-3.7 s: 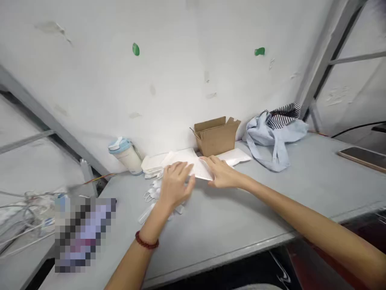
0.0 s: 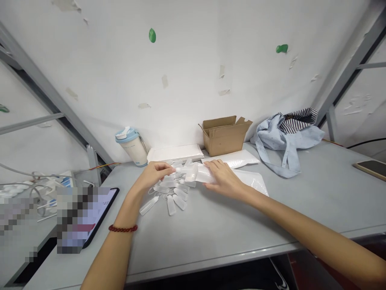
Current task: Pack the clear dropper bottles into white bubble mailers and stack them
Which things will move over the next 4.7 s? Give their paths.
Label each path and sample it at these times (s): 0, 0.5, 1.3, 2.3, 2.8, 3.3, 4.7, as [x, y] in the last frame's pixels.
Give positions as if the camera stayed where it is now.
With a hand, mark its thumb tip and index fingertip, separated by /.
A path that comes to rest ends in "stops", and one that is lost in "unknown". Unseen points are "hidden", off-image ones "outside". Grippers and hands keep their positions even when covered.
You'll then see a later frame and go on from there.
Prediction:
left hand: [176, 170]/[174, 174] [194, 178]/[197, 177] [176, 170]/[181, 162] [190, 166]/[186, 165] [196, 170]/[199, 183] [163, 165]/[166, 162] [188, 165]/[185, 165]
right hand: [205, 183]/[202, 167] [205, 186]/[200, 169] [205, 183]/[202, 167] [206, 179]/[203, 164] [207, 180]/[202, 167] [208, 177]/[205, 164] [207, 175]/[205, 163]

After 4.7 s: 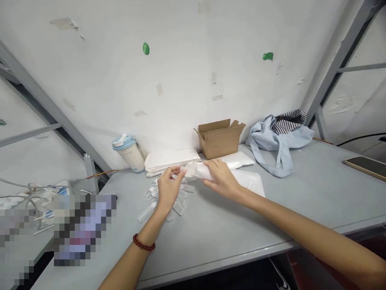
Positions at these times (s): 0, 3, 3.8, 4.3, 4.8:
white bubble mailer: [226, 178] [215, 179] [220, 177] [224, 186] [219, 185]
clear dropper bottle: hidden [178, 207] [191, 179] hidden hidden
left hand: [185, 169]/[182, 169] [168, 236]/[176, 220] [197, 177]/[196, 183] [196, 192]/[197, 196] unknown
right hand: [204, 178]/[201, 167] [210, 191]/[199, 172] [207, 187]/[200, 170] [203, 200]/[196, 187] [204, 196]/[192, 174]

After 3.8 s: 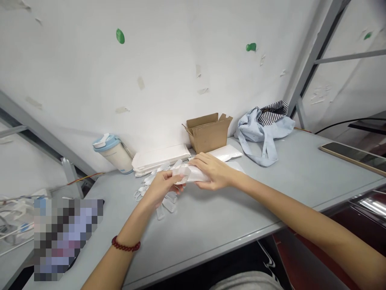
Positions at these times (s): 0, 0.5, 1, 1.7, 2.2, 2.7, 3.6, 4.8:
white bubble mailer: [208, 172] [213, 179] [208, 179] [218, 172] [218, 168] [214, 157] [214, 156] [217, 152]
white bubble mailer: [161, 155] [161, 155] [161, 155] [161, 155] [161, 155] [161, 155] [161, 155] [182, 157]
left hand: [185, 174]/[186, 179] [186, 189]/[187, 192] unknown
right hand: [196, 182]/[188, 166] [193, 195]/[185, 183] [194, 192]/[181, 170] [202, 176]/[194, 176] [192, 168]/[196, 162] [211, 158]/[213, 151] [206, 165]/[206, 157] [204, 159]/[196, 151]

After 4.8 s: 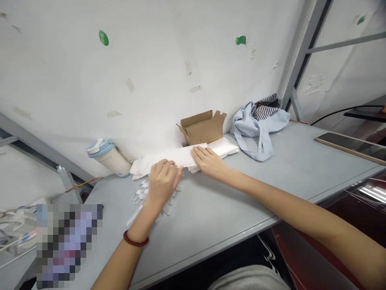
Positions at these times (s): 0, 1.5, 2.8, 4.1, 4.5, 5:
white bubble mailer: [172, 159] [198, 172] [205, 177] [207, 177] [205, 175] [198, 175]
left hand: [177, 168]/[177, 170] [166, 169]/[166, 178] [172, 178]/[172, 175] [161, 163]/[159, 160] [158, 163]/[157, 158] [165, 169]/[163, 164]
right hand: [199, 159]/[190, 151] [192, 175]/[184, 163] [195, 182]/[189, 172] [192, 178]/[187, 165] [193, 175]/[188, 163] [193, 178]/[187, 167]

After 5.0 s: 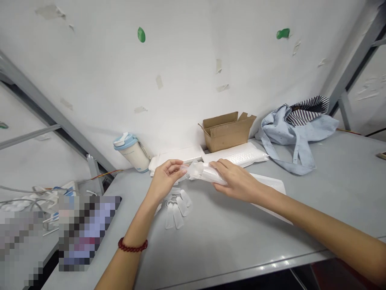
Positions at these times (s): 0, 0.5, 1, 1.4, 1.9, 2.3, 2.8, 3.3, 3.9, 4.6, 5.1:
white bubble mailer: [240, 184] [240, 185] [240, 182] [244, 178] [241, 181] [240, 182] [238, 183] [239, 181] [239, 182] [241, 190] [240, 199]
clear dropper bottle: hidden hidden hidden hidden [195, 191] [172, 162] [187, 172] hidden hidden hidden hidden
left hand: [188, 170]/[184, 164] [192, 170]/[192, 172] [185, 170]/[188, 171] [195, 185]/[200, 174] [193, 192]/[197, 188] [178, 163]/[170, 158] [190, 170]/[192, 172] [184, 170]/[190, 168] [194, 176]/[200, 181] [212, 189]/[213, 198] [204, 181]/[197, 171]
right hand: [215, 183]/[209, 170] [215, 184]/[208, 170] [215, 180]/[208, 166] [217, 173]/[212, 160] [216, 179]/[211, 167] [215, 182]/[209, 168] [214, 183]/[207, 170] [215, 182]/[207, 168] [214, 183]/[206, 169] [210, 191]/[202, 177] [214, 168]/[220, 176]

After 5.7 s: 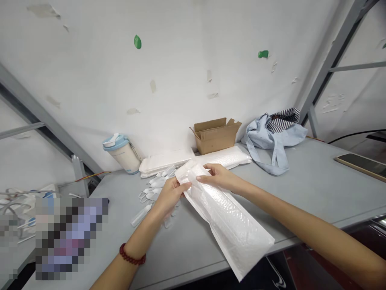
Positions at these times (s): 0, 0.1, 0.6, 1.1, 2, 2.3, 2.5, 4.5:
white bubble mailer: [223, 216] [222, 218] [222, 221] [224, 221] [202, 127] [223, 146] [224, 154] [230, 152]
white bubble mailer: [167, 160] [167, 160] [167, 160] [167, 160] [167, 160] [167, 160] [167, 160] [185, 167]
left hand: [194, 182]/[196, 176] [194, 181]/[197, 177] [196, 180]/[197, 179] [196, 180]/[196, 180] [188, 156]/[184, 160] [200, 156]/[194, 160] [202, 156]/[196, 160] [181, 177]/[191, 171]
right hand: [198, 180]/[198, 175] [199, 179]/[197, 176] [200, 182]/[199, 179] [200, 178]/[201, 177] [205, 175]/[195, 174] [201, 170]/[197, 175] [206, 167]/[200, 175] [210, 157]/[211, 162]

